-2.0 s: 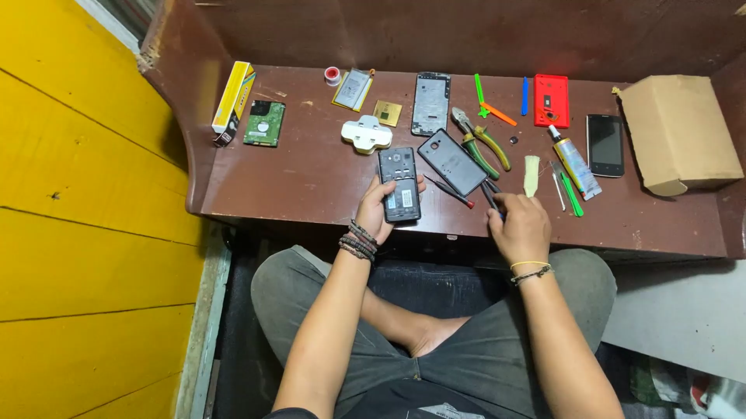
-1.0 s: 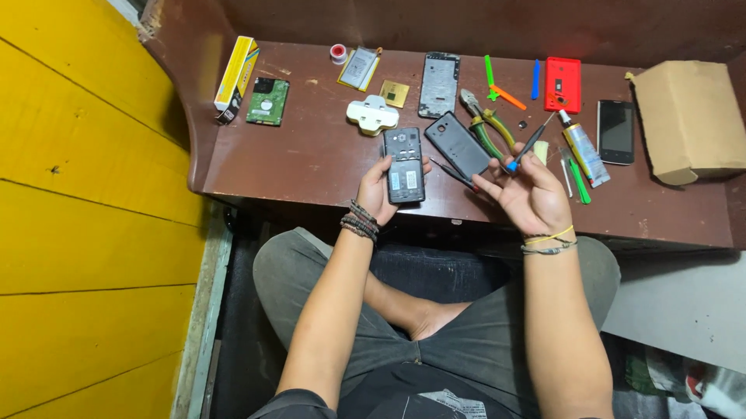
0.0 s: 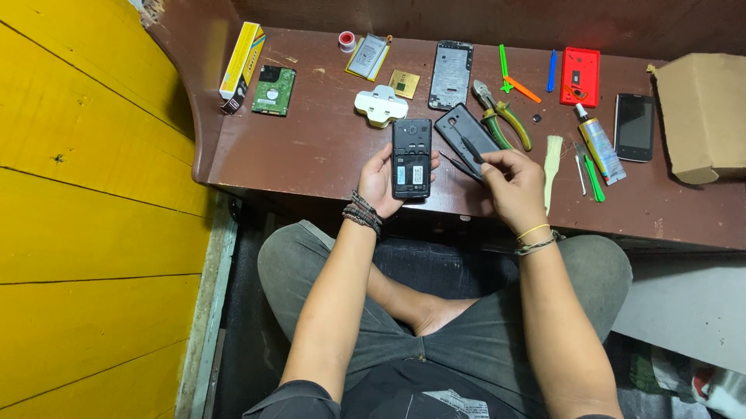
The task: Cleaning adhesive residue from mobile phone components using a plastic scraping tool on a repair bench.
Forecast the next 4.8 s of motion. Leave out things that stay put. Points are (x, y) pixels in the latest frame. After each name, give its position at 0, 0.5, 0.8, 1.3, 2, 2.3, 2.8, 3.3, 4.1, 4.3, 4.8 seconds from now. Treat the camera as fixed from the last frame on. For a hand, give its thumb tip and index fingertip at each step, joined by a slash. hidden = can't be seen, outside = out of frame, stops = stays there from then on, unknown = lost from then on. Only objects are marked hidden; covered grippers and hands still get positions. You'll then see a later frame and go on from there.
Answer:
screwdriver with blue cap: (472, 150) (464, 159) (466, 155) (472, 154) (465, 150) (460, 149) (474, 148) (443, 174) stops
screwdriver with pink cap: (533, 175) (533, 175) (533, 175) (533, 175) (533, 175) (533, 175) (533, 175) (533, 175) (529, 183) (510, 174) (473, 157)
right hand: (483, 169)/(480, 160) (475, 169)/(472, 160) (478, 163)/(475, 155) (480, 159)/(477, 152) (478, 155)/(474, 146) (469, 146)/(465, 130) (487, 153)/(481, 145) (449, 185)/(445, 178) (531, 196)/(531, 184) (515, 184)/(513, 170) (501, 158)/(491, 149)

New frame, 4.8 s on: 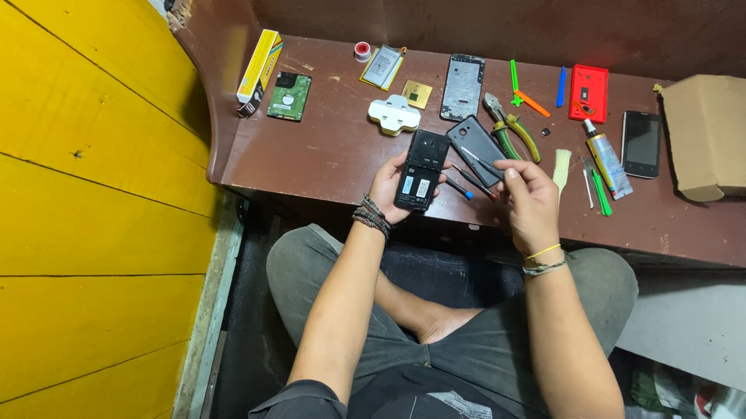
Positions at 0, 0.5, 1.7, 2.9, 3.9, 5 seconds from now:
black phone with exposed back: (422, 171) (421, 171) (424, 172) (419, 168) (426, 167) (427, 151)
screwdriver with pink cap: (491, 169) (468, 170) (465, 169) (481, 150) (513, 158) (533, 115)
left hand: (404, 149)/(429, 150) (403, 149)/(426, 149) (410, 147)/(431, 150) (407, 141)/(428, 147) (412, 141)/(433, 145) (409, 128)/(430, 120)
right hand: (509, 171)/(498, 162) (478, 170)/(476, 171) (476, 168)/(477, 171) (476, 150)/(472, 147) (520, 164)/(513, 151) (549, 120)/(527, 112)

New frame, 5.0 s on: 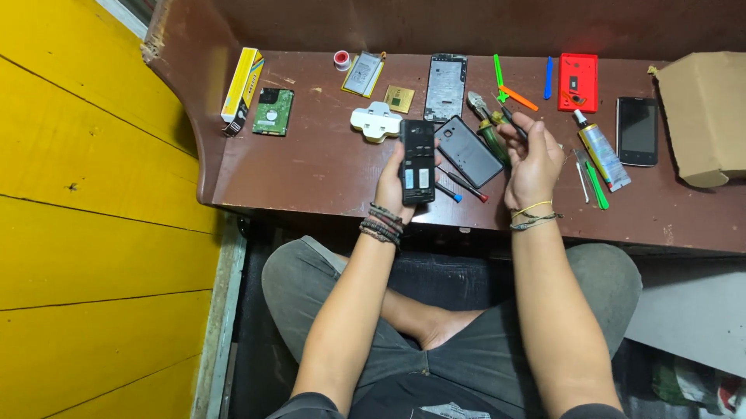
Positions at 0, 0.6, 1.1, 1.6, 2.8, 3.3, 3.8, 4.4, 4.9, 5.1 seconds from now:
black phone with exposed back: (417, 162) (407, 171) (408, 177) stops
screwdriver with pink cap: (514, 125) (498, 134) (489, 150) (441, 181) (431, 175) stops
left hand: (398, 140)/(418, 130) (383, 152)/(407, 144) (382, 152)/(416, 151) (388, 156)/(415, 159) stops
right hand: (541, 122)/(519, 115) (521, 131)/(501, 122) (503, 158)/(497, 145) (446, 190)/(439, 176) (440, 184)/(433, 176) (446, 171)/(440, 162) (439, 174)/(435, 170) stops

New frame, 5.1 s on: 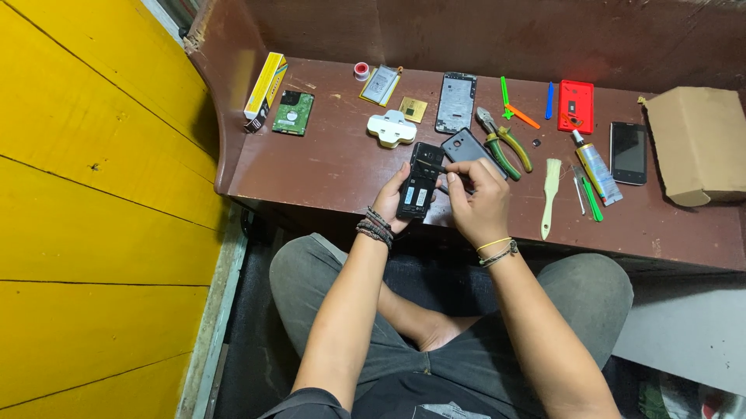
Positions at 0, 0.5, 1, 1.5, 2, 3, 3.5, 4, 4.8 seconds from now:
right hand: (451, 173)/(447, 170) (440, 174)/(433, 172) (472, 157)/(458, 158) (471, 167)/(458, 161) (468, 170)/(457, 167) (454, 173)/(444, 169) (469, 168)/(468, 158) (467, 171)/(467, 162) (469, 171)/(466, 165)

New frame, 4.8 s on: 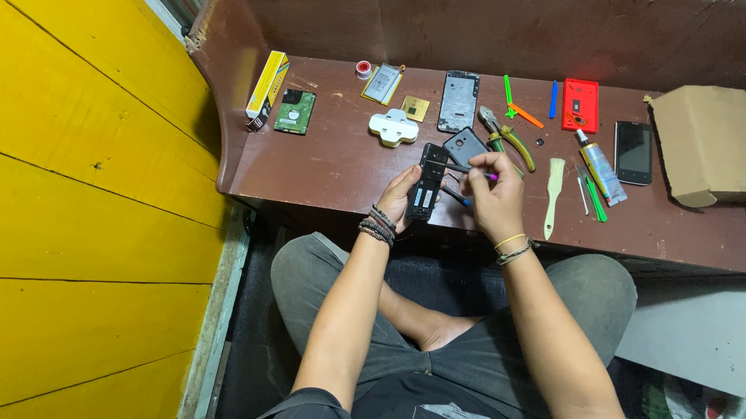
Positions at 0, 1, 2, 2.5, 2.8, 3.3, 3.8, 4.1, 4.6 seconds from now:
black phone with exposed back: (428, 183) (438, 183) (507, 154) (520, 156) (518, 141) (428, 159) (423, 168) (415, 166) (404, 169)
screwdriver with pink cap: (460, 169) (506, 164) (556, 136) (567, 147) (570, 138) (524, 133) (543, 138) (541, 177) (535, 178)
left hand: (419, 163)/(433, 162) (441, 164)/(442, 158) (517, 173)/(513, 141) (528, 176)/(530, 143) (523, 161)/(516, 126) (415, 140)/(418, 136) (408, 151)/(415, 144) (413, 154)/(396, 140) (402, 158)/(387, 142)
right hand: (474, 170)/(471, 164) (516, 159)/(508, 151) (548, 143)/(524, 131) (549, 151)/(527, 146) (560, 147)/(530, 133) (553, 129)/(511, 122) (520, 162)/(513, 145) (518, 198)/(512, 184) (530, 195)/(529, 189)

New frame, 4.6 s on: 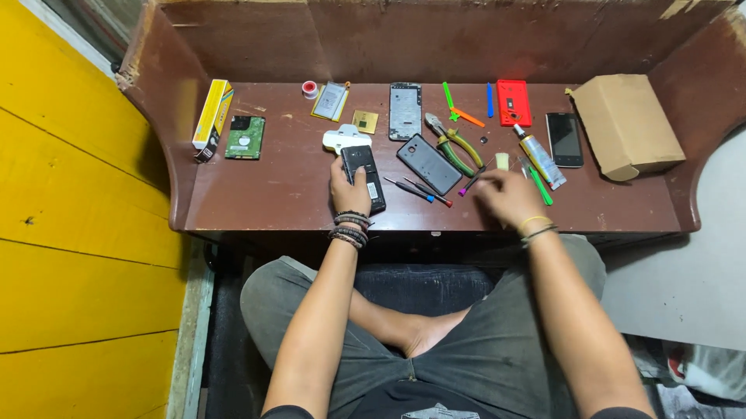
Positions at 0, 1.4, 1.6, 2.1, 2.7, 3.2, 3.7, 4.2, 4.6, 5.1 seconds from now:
blue and yellow glue tube: (541, 159) (414, 192) (407, 210) (408, 215) stops
left hand: (360, 169)/(344, 156) (410, 187)/(411, 179) (397, 192)/(403, 182) (406, 197)/(417, 195) (410, 198)/(418, 194) (411, 201)/(418, 195) (412, 202)/(419, 199) (424, 210)/(421, 208) stops
right hand: (482, 186)/(481, 181) (413, 205)/(416, 179) (410, 197)/(410, 181) (415, 175)/(410, 175) (413, 170)/(415, 173) (420, 171)/(418, 174) (426, 177)/(425, 177) (418, 186)/(432, 194) (418, 192)/(430, 199) (417, 192)/(433, 200)

